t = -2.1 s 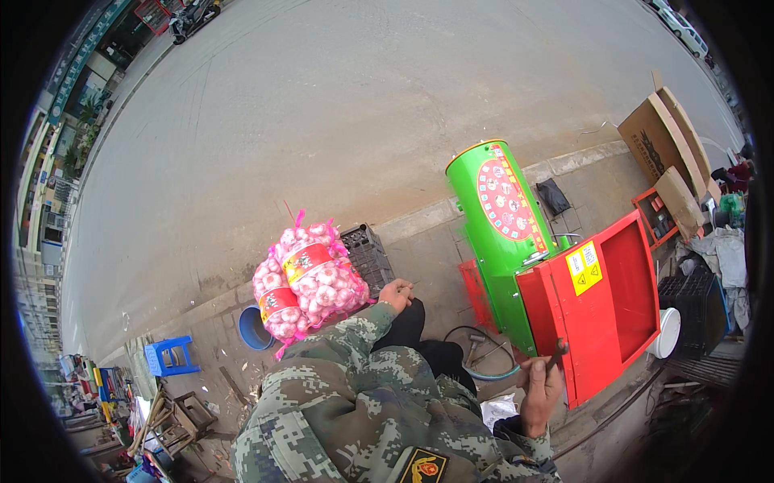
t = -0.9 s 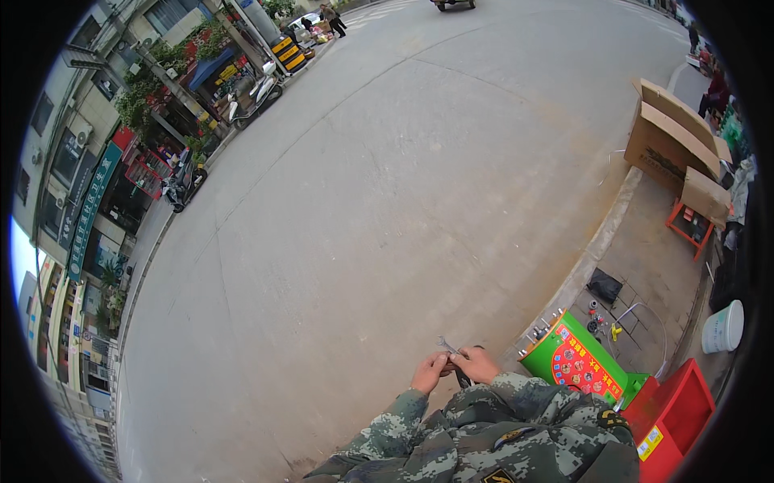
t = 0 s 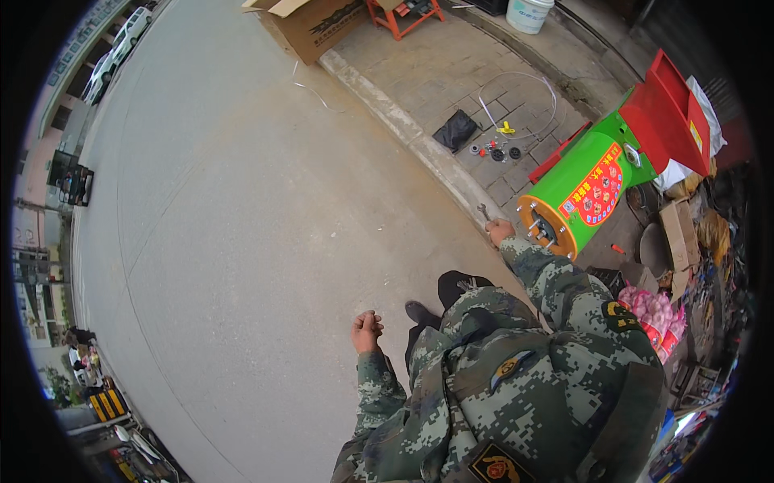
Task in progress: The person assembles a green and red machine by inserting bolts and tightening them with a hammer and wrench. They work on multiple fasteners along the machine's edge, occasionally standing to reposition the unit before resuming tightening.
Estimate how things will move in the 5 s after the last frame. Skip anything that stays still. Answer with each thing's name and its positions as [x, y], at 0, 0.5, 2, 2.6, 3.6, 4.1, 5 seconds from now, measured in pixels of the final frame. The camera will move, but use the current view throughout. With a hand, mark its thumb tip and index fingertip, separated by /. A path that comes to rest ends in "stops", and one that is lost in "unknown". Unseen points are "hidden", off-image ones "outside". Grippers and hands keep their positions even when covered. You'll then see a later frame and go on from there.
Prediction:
dark steel open-end wrench: [486, 216] [501, 234] [534, 118] [577, 124] [585, 130] [593, 119] [586, 126]
left hand: [371, 312]/[372, 312] [398, 176]/[399, 179] [528, 34]/[524, 38] [593, 127]/[588, 135] [596, 138]/[594, 146] [596, 134]/[591, 137] [596, 138]/[595, 143]
right hand: [487, 223]/[487, 230] [503, 236]/[494, 239] [533, 117]/[529, 115] [574, 123]/[570, 120] [584, 130]/[580, 129] [594, 118]/[594, 115] [585, 127]/[579, 121]

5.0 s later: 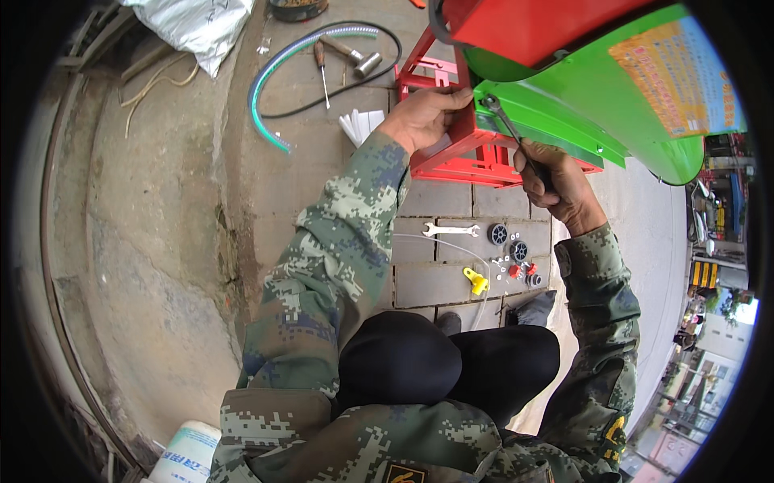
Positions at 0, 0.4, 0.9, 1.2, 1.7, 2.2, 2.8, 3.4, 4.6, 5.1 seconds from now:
dark steel open-end wrench: [515, 136] [511, 137] [453, 127] [462, 165] [515, 131] [499, 140] [514, 135] [480, 141] [518, 119] [453, 134]
left hand: [468, 92]/[476, 90] [478, 90]/[485, 93] [470, 90]/[482, 96] [465, 86]/[473, 89] [457, 87]/[464, 87] [457, 86]/[466, 87] [453, 89]/[459, 84] [452, 87]/[461, 88] [454, 87]/[463, 86] [455, 87]/[467, 92]
right hand: [527, 139]/[523, 166] [521, 143]/[509, 166] [461, 122]/[431, 135] [467, 161]/[448, 190] [523, 136]/[522, 164] [501, 144]/[497, 170] [520, 145]/[509, 172] [477, 143]/[467, 168] [532, 126]/[539, 150] [437, 138]/[414, 157]

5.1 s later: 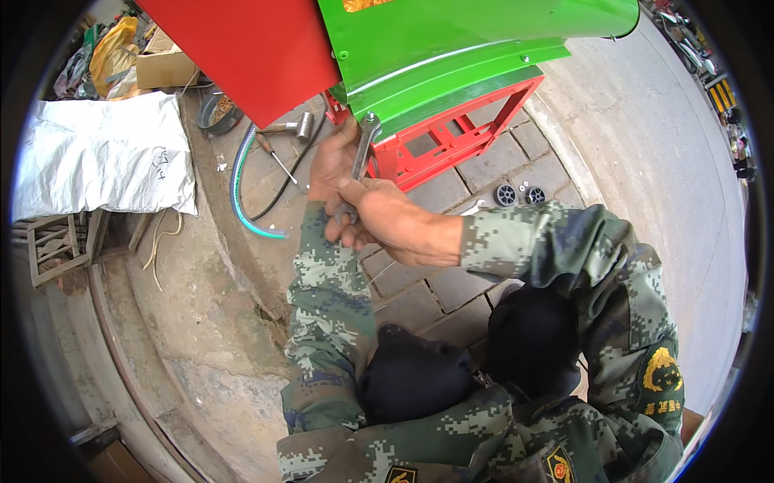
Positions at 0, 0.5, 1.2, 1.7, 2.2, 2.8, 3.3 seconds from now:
dark steel open-end wrench: [359, 165] [414, 106] [413, 117] [362, 176] [414, 105] [385, 162] [402, 141]
right hand: [348, 179]/[341, 206] [435, 103]/[464, 115] [430, 118]/[452, 137] [351, 189]/[355, 223] [435, 105]/[470, 114] [382, 170]/[385, 205] [415, 144]/[447, 179]

